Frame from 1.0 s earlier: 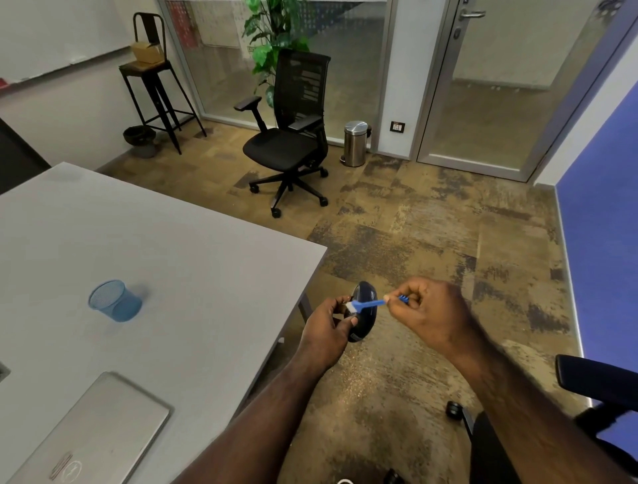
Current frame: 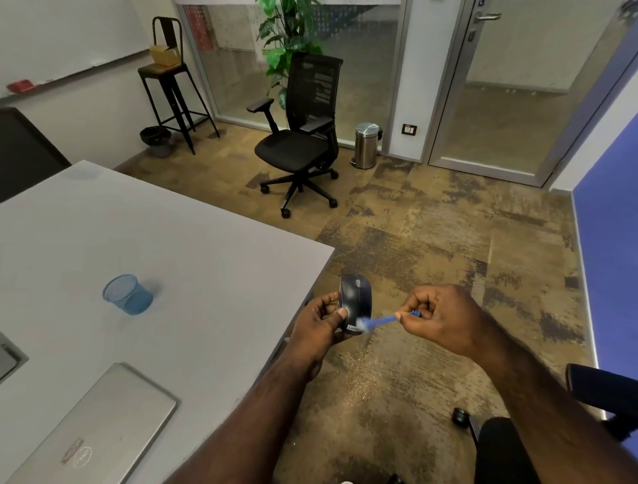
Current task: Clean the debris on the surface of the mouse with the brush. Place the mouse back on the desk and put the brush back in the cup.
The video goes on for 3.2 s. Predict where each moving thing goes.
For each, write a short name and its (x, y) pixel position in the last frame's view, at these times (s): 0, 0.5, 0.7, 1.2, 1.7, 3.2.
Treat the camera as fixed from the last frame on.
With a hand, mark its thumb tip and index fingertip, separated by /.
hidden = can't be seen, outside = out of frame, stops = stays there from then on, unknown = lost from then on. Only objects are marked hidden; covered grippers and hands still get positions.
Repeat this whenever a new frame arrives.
black computer mouse: (355, 303) (329, 305) (285, 312) (192, 338) (167, 331) (188, 336)
small blue brush: (386, 320) (382, 278) (353, 265) (223, 296) (176, 309) (192, 314)
left hand: (343, 313)/(346, 299) (318, 316)/(322, 303) (277, 324)/(279, 312) (189, 352)/(190, 340) (164, 343)/(164, 333) (173, 350)/(181, 347)
right hand: (397, 317)/(403, 319) (398, 275)/(399, 281) (372, 274)/(368, 272) (237, 305)/(231, 310) (191, 312)/(186, 317) (205, 314)/(200, 319)

